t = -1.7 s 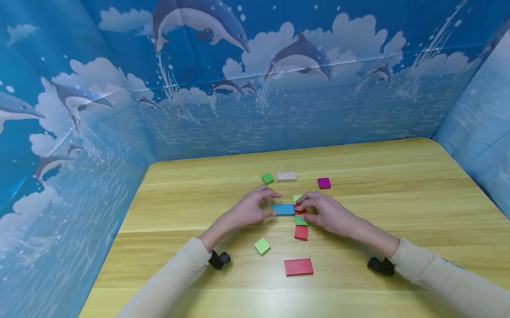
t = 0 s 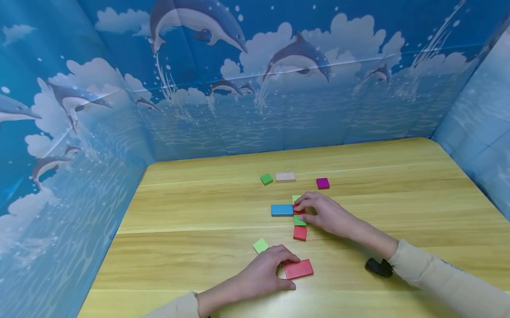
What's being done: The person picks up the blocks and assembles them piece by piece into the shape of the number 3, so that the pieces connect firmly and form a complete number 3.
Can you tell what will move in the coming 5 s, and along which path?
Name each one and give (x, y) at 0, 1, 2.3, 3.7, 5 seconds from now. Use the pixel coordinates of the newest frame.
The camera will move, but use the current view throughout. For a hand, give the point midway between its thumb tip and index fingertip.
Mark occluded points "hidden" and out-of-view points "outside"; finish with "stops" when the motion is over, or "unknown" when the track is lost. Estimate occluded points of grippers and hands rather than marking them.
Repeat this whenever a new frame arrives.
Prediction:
red rectangular block: (299, 269) (288, 254) (284, 245) stops
light green square block: (261, 246) hidden hidden (261, 246) (258, 236)
left hand: (305, 274) (295, 256) (292, 247) (280, 244) (269, 236)

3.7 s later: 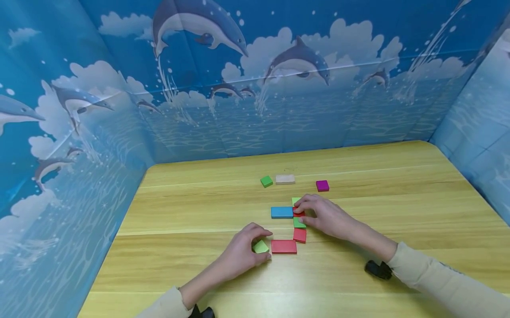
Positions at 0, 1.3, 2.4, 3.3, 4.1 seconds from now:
light green square block: (261, 247) (258, 237) (264, 239) stops
left hand: (280, 246) (269, 237) (275, 240) (275, 220) (283, 207)

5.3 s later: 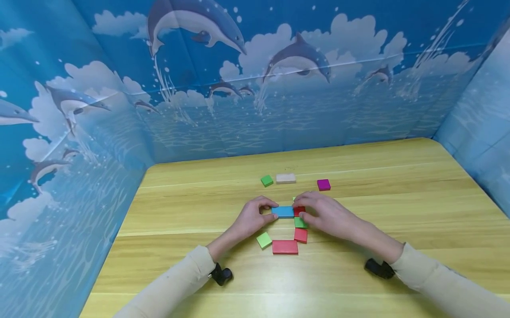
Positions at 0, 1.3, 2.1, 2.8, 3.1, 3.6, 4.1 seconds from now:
purple square block: (324, 185) (323, 185) (323, 187) (311, 189) (307, 189) (301, 190) (298, 190)
right hand: (304, 212) (329, 187) (330, 187) (317, 188) (314, 189) (308, 189) (305, 190)

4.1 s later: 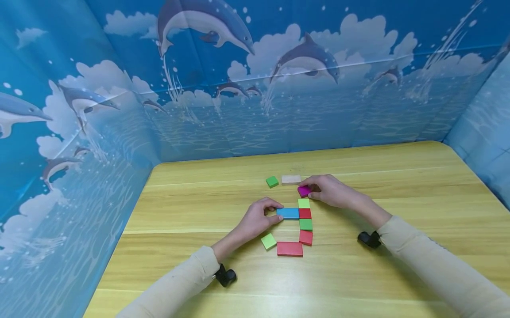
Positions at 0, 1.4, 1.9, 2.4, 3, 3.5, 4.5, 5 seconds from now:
left hand: (291, 213) (291, 213) (292, 212) (292, 212) (292, 212) (292, 212) (291, 211) (288, 196)
right hand: (311, 191) (308, 191) (309, 189) (310, 194) (310, 213) (311, 219) stops

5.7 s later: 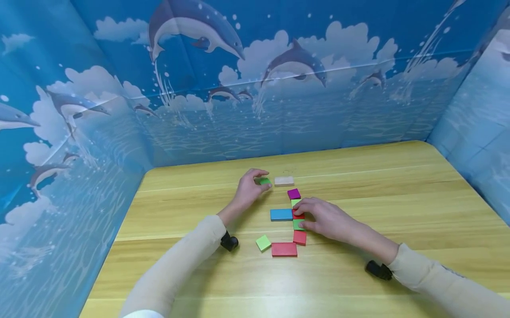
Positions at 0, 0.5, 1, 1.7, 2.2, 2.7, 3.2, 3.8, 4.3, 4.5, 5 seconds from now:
left hand: (278, 180) (285, 179) (289, 181) (285, 184) (285, 187) (284, 188) (284, 187) (275, 186) (272, 188) stops

